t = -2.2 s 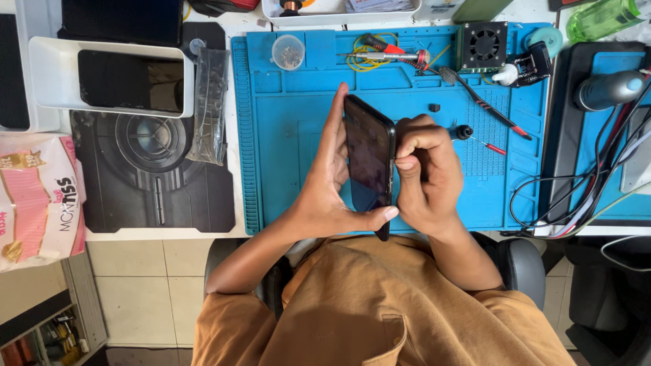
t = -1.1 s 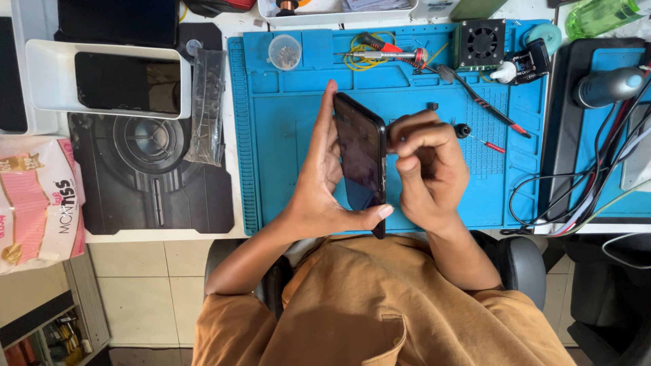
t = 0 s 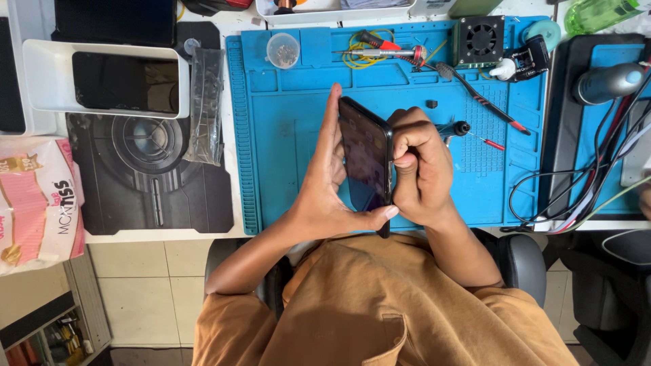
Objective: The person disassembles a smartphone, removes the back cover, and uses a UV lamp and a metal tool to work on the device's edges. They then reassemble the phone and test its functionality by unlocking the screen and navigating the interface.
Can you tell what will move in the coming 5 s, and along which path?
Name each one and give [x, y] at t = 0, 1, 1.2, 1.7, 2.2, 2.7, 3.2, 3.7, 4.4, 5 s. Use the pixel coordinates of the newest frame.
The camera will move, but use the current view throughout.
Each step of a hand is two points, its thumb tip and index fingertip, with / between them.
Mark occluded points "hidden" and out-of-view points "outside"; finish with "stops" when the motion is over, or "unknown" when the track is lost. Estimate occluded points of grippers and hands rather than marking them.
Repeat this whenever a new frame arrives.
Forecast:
black smartphone with lit screen: [366, 163] [368, 166] [371, 167] [367, 166] [355, 162] [341, 158] [341, 161] [345, 163] [347, 162] [351, 163]
left hand: [390, 212]/[329, 95] [390, 215]/[333, 96] [390, 216]/[337, 95] [387, 213]/[332, 93] [379, 204]/[318, 92] [376, 198]/[292, 102] [379, 183]/[275, 114] [382, 182]/[276, 115] [383, 183]/[278, 115] [384, 185]/[286, 110]
right hand: [395, 151]/[395, 150] [396, 151]/[397, 149] [399, 152]/[400, 152] [389, 152]/[400, 147] [388, 165]/[391, 162] [420, 153]/[409, 137] [394, 158]/[377, 140] [394, 163]/[381, 150] [397, 164]/[380, 148] [402, 152]/[388, 155]

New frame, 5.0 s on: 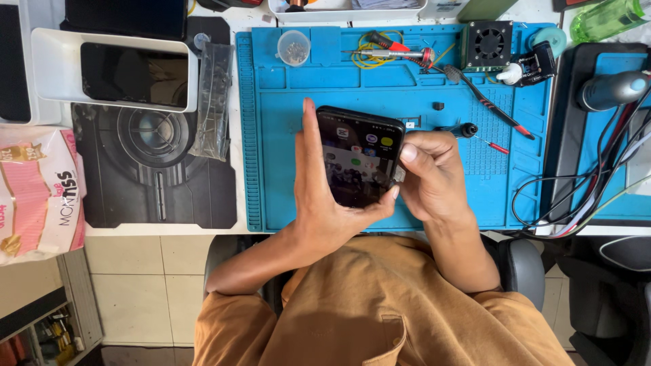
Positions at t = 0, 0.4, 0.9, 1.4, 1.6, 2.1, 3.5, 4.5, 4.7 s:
black smartphone with lit screen: [359, 160] [359, 159] [361, 159] [364, 158] [368, 164] [358, 158] [376, 158] stops
left hand: [391, 183]/[299, 104] [392, 180]/[300, 103] [391, 181]/[303, 101] [398, 196]/[320, 91] [394, 203]/[333, 89] [394, 192]/[310, 97] [382, 186]/[328, 93] stops
right hand: [409, 150]/[395, 153] [414, 147]/[401, 162] [413, 148]/[397, 151] [431, 140]/[396, 148] [416, 158]/[377, 128] [402, 162]/[361, 153] [428, 133]/[370, 127] [430, 134]/[378, 129] [429, 135]/[380, 130]

